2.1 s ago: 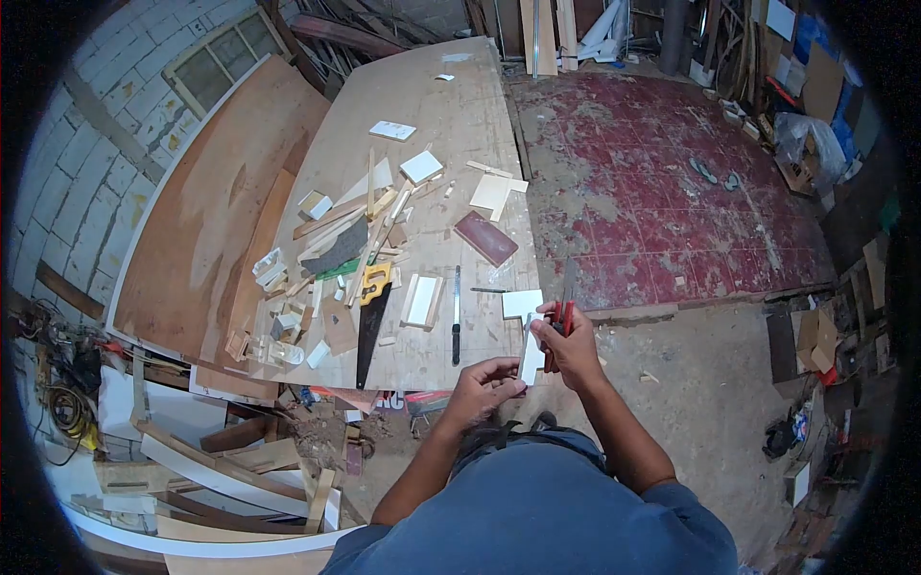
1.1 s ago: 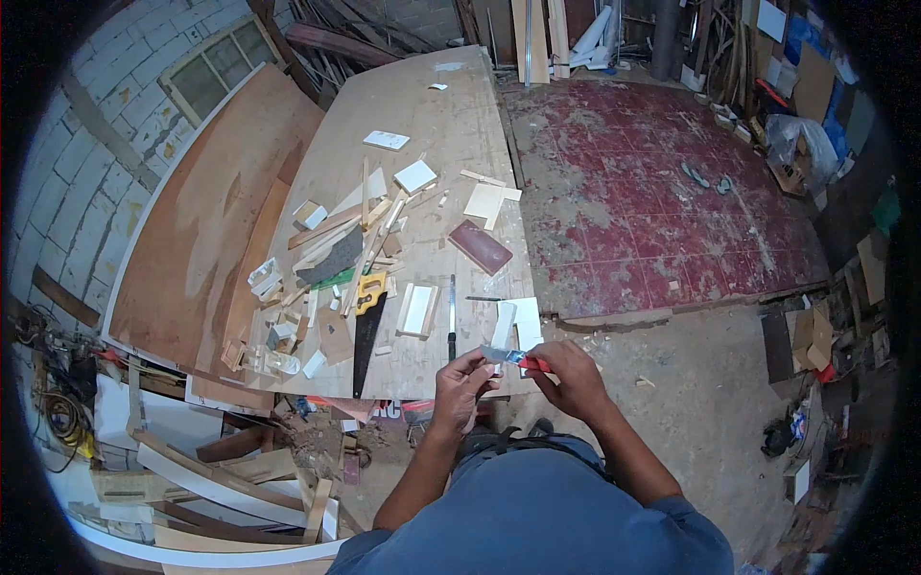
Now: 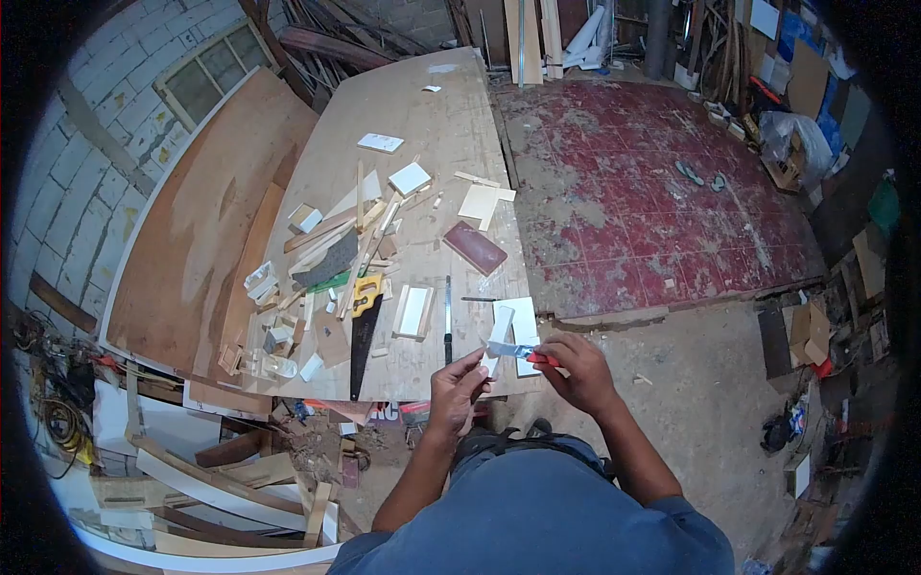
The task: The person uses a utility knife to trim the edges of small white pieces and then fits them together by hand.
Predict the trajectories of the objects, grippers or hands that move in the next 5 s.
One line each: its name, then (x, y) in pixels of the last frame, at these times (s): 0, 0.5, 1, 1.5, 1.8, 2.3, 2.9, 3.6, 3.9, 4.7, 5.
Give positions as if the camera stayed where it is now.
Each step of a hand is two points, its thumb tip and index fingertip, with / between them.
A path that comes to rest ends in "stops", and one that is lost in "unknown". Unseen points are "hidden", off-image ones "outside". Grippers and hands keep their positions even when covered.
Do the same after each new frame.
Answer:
red utility knife: (530, 355) (525, 361) (529, 352) (538, 350) (537, 351) (529, 352) (540, 358) (557, 357) (548, 360) (542, 351) (543, 349)
narrow white wood strip: (497, 339) (499, 341) (499, 345) (500, 343) (501, 344) (505, 349) (512, 355) (507, 358) (514, 362) (507, 357) (506, 357)
left hand: (483, 368)/(485, 350) (484, 369)/(485, 354) (479, 371)/(485, 355) (481, 371)/(488, 354) (485, 371)/(489, 353) (488, 373)/(490, 357) (495, 379)/(498, 362) (494, 382)/(497, 364) (501, 386)/(503, 369) (495, 382)/(496, 363) (493, 382)/(496, 362)
right hand: (541, 365)/(541, 350) (537, 370)/(535, 357) (543, 365)/(542, 350) (554, 361)/(551, 345) (548, 362)/(547, 346) (544, 363)/(541, 347) (550, 369)/(550, 352) (564, 368)/(568, 355) (556, 370)/(560, 356) (553, 362)/(554, 347) (553, 360)/(554, 345)

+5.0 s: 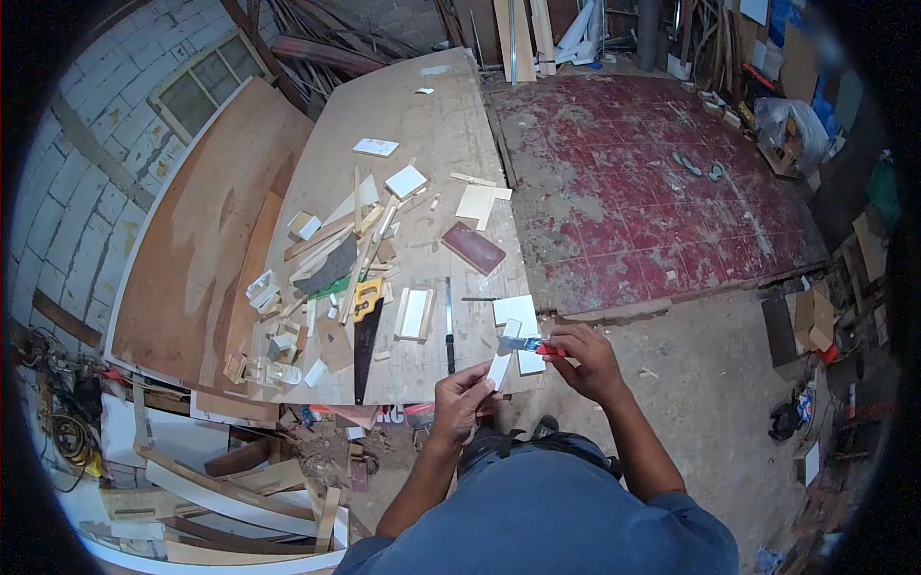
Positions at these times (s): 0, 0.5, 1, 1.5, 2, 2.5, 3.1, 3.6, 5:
red utility knife: (540, 346) (551, 348) (553, 349) (533, 347) (533, 344) (538, 342) (579, 315) (547, 332) (525, 378)
narrow white wood strip: (504, 355) (506, 357) (504, 358) (507, 364) (506, 361) (508, 358) (476, 358) (488, 363) (468, 365)
left hand: (491, 380)/(494, 361) (493, 382)/(496, 364) (492, 383)/(495, 365) (501, 389)/(507, 379) (500, 377)/(504, 379) (502, 376)/(507, 375) (472, 379)/(478, 375) (482, 380)/(482, 368) (475, 366)/(486, 366)
right hand: (551, 357)/(550, 342) (560, 358)/(564, 344) (559, 360)/(563, 345) (546, 357)/(546, 341) (544, 354)/(545, 339) (546, 351)/(549, 335) (584, 324)/(587, 312) (533, 343)/(539, 319) (526, 389)/(527, 363)

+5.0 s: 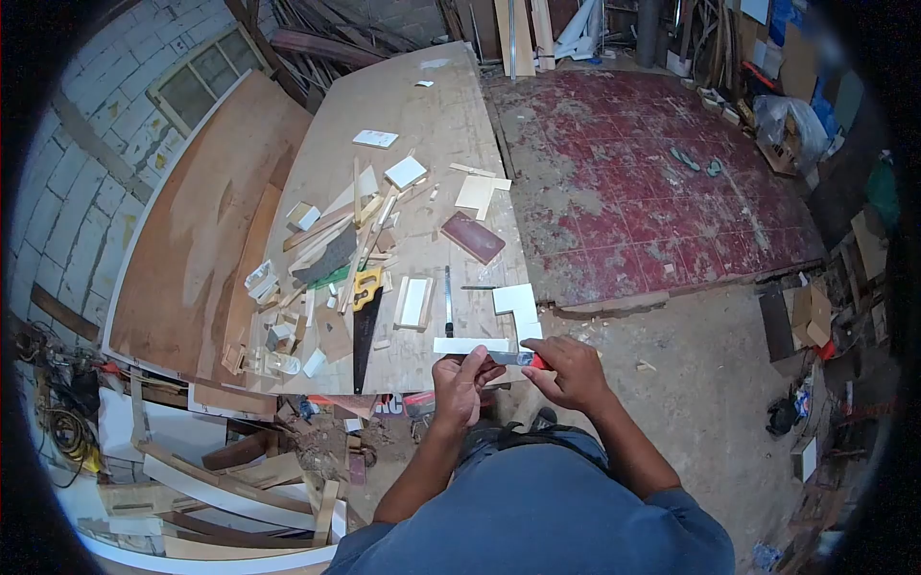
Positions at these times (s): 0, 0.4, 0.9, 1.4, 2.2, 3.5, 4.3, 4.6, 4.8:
red utility knife: (528, 359) (528, 360) (528, 359) (533, 356) (524, 353) (527, 349) (572, 316) (542, 342) (539, 345)
narrow white wood strip: (471, 346) (472, 348) (469, 347) (466, 347) (470, 344) (465, 345) (464, 340) (478, 338) (479, 322)
right hand: (529, 371)/(530, 344) (525, 372)/(528, 345) (529, 370)/(528, 344) (534, 367)/(535, 341) (522, 364)/(528, 338) (526, 358)/(532, 336) (562, 325)/(569, 311) (531, 352)/(532, 340) (527, 359)/(525, 341)

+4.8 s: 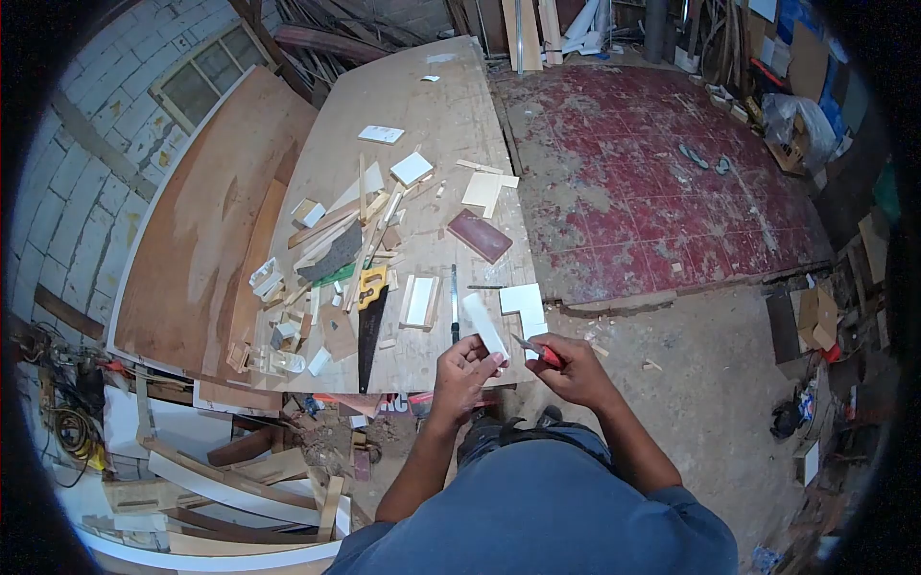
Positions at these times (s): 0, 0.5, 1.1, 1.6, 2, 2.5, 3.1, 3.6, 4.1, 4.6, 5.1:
red utility knife: (545, 352) (528, 363) (524, 366) (528, 365) (526, 366) (533, 361) (528, 359) (531, 353) (521, 364) stops
narrow white wood strip: (485, 328) (496, 324) (499, 325) (497, 326) (501, 325) (498, 322) (500, 323) (496, 323) (496, 325) (500, 330) (505, 331)

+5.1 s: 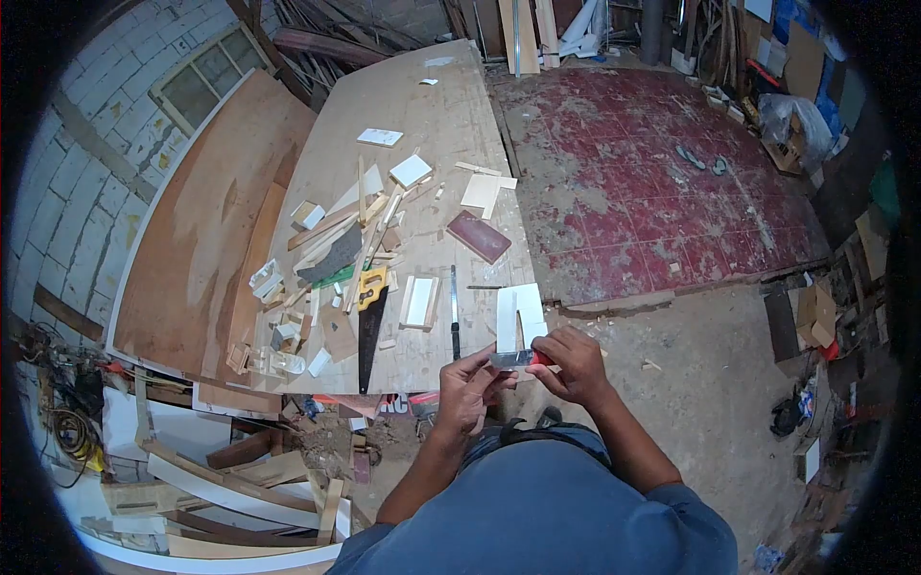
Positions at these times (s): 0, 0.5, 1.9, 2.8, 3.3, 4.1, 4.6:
red utility knife: (530, 358) (524, 366) (546, 338) (532, 346) (544, 338) (538, 338) (566, 315)
right hand: (528, 367)/(538, 348) (527, 374)/(535, 353) (539, 349)/(550, 333) (529, 358)/(540, 337) (539, 349)/(549, 330) (533, 348)/(545, 329) (554, 329)/(562, 316)

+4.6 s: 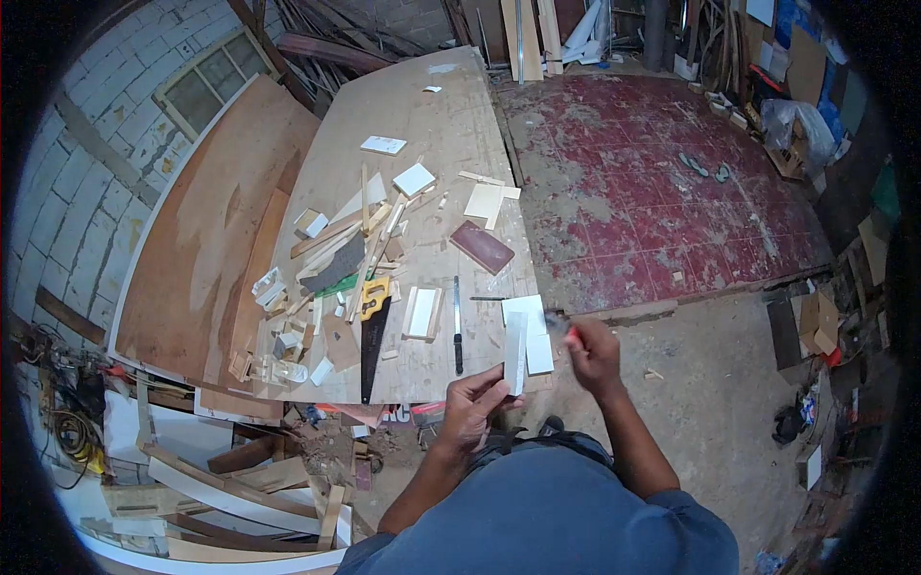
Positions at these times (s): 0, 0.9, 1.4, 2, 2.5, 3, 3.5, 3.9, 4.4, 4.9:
red utility knife: (568, 332) (543, 340) (554, 331) (563, 325) (551, 325) (556, 325) (635, 301) (567, 329) (555, 335) (577, 320)
narrow white wood strip: (515, 354) (514, 359) (517, 356) (520, 352) (525, 354) (524, 354) (462, 336) (477, 334) (494, 353) (515, 350)
left hand: (504, 381)/(512, 364) (502, 384)/(509, 372) (503, 380)/(509, 364) (506, 377)/(512, 362) (514, 377)/(519, 363) (509, 376)/(515, 364) (461, 364)/(472, 353) (491, 355)/(496, 344) (504, 371)/(503, 349) (506, 370)/(502, 348)
right hand: (556, 346)/(565, 332) (538, 351)/(550, 332) (548, 341)/(560, 324) (558, 333)/(570, 317) (545, 333)/(557, 316) (550, 335)/(562, 319) (628, 297)/(628, 296) (546, 340)/(549, 332) (521, 357)/(520, 349) (544, 342)/(543, 326)

